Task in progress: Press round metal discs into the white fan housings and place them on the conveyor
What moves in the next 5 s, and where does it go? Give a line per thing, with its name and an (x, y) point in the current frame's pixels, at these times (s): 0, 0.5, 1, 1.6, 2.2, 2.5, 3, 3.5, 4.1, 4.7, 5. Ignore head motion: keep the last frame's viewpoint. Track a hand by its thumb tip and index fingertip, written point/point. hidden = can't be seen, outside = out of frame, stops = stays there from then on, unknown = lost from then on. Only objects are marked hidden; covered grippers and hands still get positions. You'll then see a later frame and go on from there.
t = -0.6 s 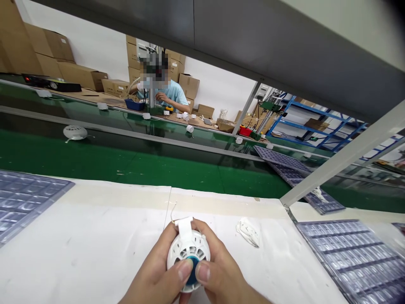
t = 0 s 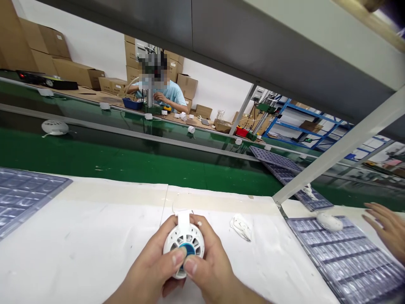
white round fan housing: (184, 247) (157, 183) (142, 147) stops
white round fan housing: (329, 221) (342, 209) (317, 214) (172, 207) (182, 212) (189, 219) (189, 223) (193, 239) (145, 144) stops
blue-faced metal disc: (186, 253) hidden hidden (156, 140) hidden hidden hidden hidden hidden hidden hidden
blue-faced metal disc: hidden hidden hidden hidden (202, 231) (191, 236) (190, 235) (188, 259) (172, 171) hidden hidden
right hand: (183, 271)/(177, 228) (317, 201)/(328, 195) (307, 211)/(332, 208) (198, 263)/(196, 254) (204, 233)/(199, 229) (194, 239)/(186, 239) (190, 237)/(196, 221) (193, 264)/(180, 229) (208, 213)/(204, 217) (291, 213)/(287, 216) (342, 210)/(351, 210)

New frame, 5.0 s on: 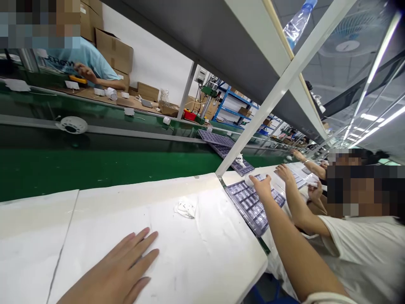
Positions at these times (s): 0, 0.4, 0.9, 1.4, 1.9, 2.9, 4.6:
white round fan housing: (259, 179) (231, 181) (95, 242) (110, 241) (122, 245) (120, 279) (45, 128)
blue-faced metal disc: hidden hidden hidden (148, 231) (139, 244) (123, 290) (45, 127)
left hand: (142, 278)/(160, 255) (113, 250)/(126, 248) (47, 238)/(93, 228) (69, 237)/(100, 233) (86, 240)/(112, 227) (84, 291)/(112, 244) unknown
right hand: (254, 173)/(259, 172) (220, 183)/(236, 170) (140, 256)/(118, 258) (145, 228)/(138, 238) (123, 252)/(120, 245) outside/(81, 259) (225, 188)/(241, 173)

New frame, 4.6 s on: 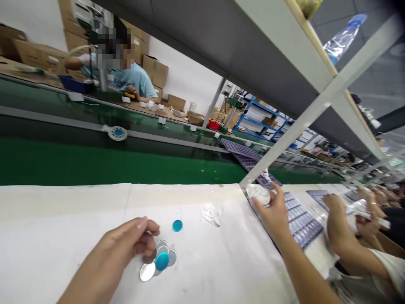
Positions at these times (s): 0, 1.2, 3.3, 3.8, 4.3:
white round fan housing: (260, 195) (151, 240) (139, 198) (151, 155) (151, 155)
blue-faced metal disc: (177, 225) (163, 246) hidden hidden (138, 139)
right hand: (252, 199)/(270, 186) (162, 244)/(167, 245) (169, 228)/(165, 224) (174, 228)/(165, 236) (179, 222)/(171, 229)

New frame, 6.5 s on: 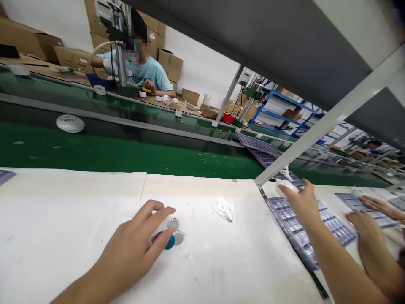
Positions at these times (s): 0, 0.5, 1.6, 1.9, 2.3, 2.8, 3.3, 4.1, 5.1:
white round fan housing: (289, 188) (145, 206) (156, 215) (158, 219) (157, 225) (160, 233) (153, 197) (150, 164) (150, 164)
blue-faced metal disc: hidden hidden (164, 225) (162, 223) (160, 229) (158, 235) hidden hidden hidden
left hand: (173, 227)/(176, 219) (132, 195)/(151, 195) (146, 201)/(159, 194) (149, 203)/(162, 196) (160, 221)/(166, 203) (165, 237)/(166, 210) (146, 193)/(158, 196) (151, 205)/(149, 217) (181, 242)/(195, 226)
right hand: (278, 182)/(299, 176) (162, 226)/(167, 191) (168, 230)/(166, 223) (168, 224)/(159, 226) (158, 231)/(173, 204) (163, 230)/(151, 222) (188, 191)/(183, 195) (171, 248)/(171, 236) (297, 178)/(301, 175)

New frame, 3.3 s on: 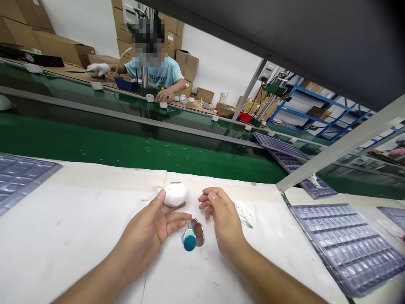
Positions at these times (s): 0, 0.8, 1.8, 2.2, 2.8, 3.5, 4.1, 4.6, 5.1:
white round fan housing: (175, 194) (172, 162) stops
white round fan housing: hidden (331, 205) (331, 205) (274, 207) (179, 212) (179, 215) (185, 224) (193, 243) (195, 248)
blue-faced metal disc: hidden hidden hidden hidden hidden (208, 217) (192, 231) (195, 249) (197, 254)
left hand: (169, 190)/(180, 194) (174, 203)/(172, 214) (199, 241)/(213, 227) (201, 241)/(206, 237) (167, 194)/(186, 194) (172, 199)/(182, 195) (184, 208)/(184, 201) (194, 228)/(195, 211) (199, 252)/(191, 212)
right hand: (210, 192)/(203, 195) (191, 247)/(191, 235) (334, 186)/(338, 183) unknown

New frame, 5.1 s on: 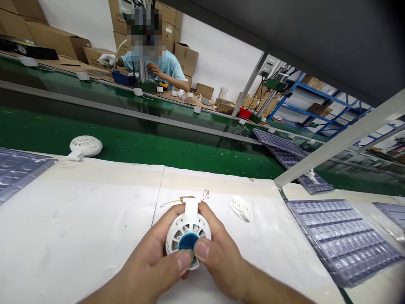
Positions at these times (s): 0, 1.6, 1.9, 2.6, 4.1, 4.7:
white round fan housing: (189, 240) hidden (170, 158) stops
white round fan housing: hidden (344, 202) (325, 198) (164, 203) (186, 233) (188, 229)
blue-faced metal disc: (189, 245) hidden hidden (164, 120) hidden hidden
blue-faced metal disc: hidden (182, 227) (182, 227) (179, 229) (189, 240) (190, 238)
right hand: (195, 245)/(181, 223) (340, 195)/(348, 196) (312, 192)/(340, 192) (189, 230)/(176, 233) (194, 237)/(183, 211) (171, 266)/(182, 211)

